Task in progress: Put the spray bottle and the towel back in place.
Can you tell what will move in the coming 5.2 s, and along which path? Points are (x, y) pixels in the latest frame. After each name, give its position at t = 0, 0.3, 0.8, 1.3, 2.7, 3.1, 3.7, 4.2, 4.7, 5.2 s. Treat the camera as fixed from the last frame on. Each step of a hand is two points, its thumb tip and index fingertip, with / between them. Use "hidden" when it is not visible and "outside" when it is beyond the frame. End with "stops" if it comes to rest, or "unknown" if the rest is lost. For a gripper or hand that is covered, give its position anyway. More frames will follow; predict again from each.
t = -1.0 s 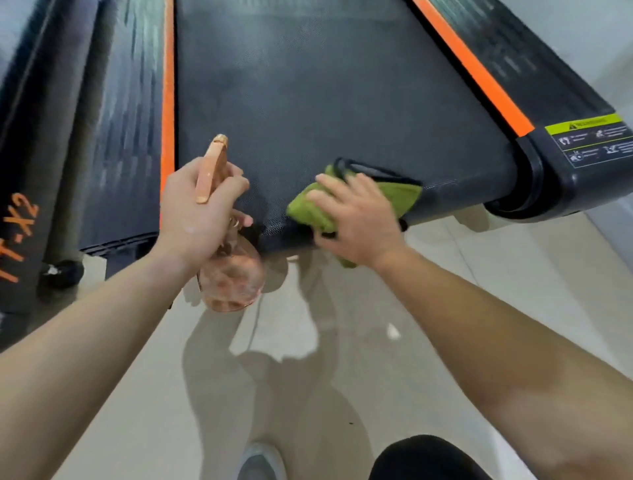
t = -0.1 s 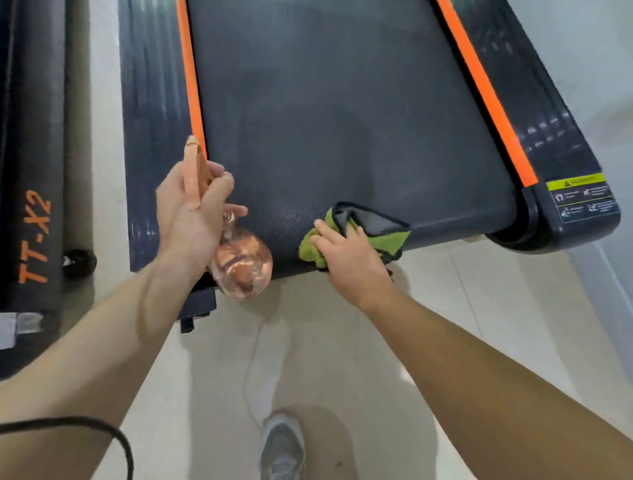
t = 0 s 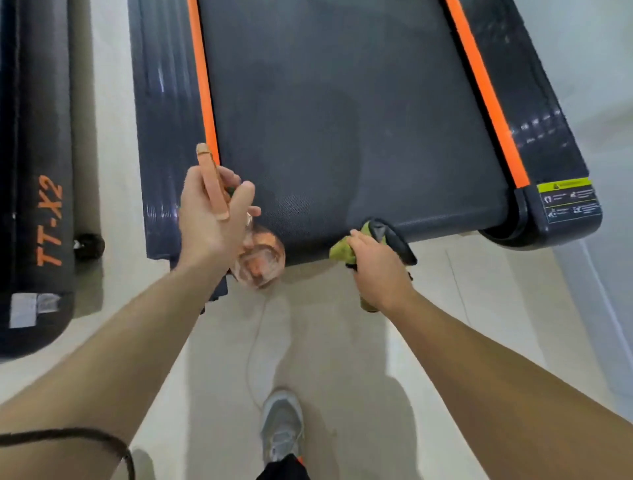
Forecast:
pink translucent spray bottle: (250, 242) (211, 267) (116, 292) outside outside stops
green towel with black trim: (374, 249) (331, 285) (250, 296) outside outside hidden hidden hidden hidden hidden
left hand: (243, 181)/(235, 179) (221, 198)/(202, 188) (116, 231)/(94, 225) outside outside unknown
right hand: (361, 261)/(347, 247) (327, 235)/(328, 236) (231, 245)/(233, 244) outside outside unknown

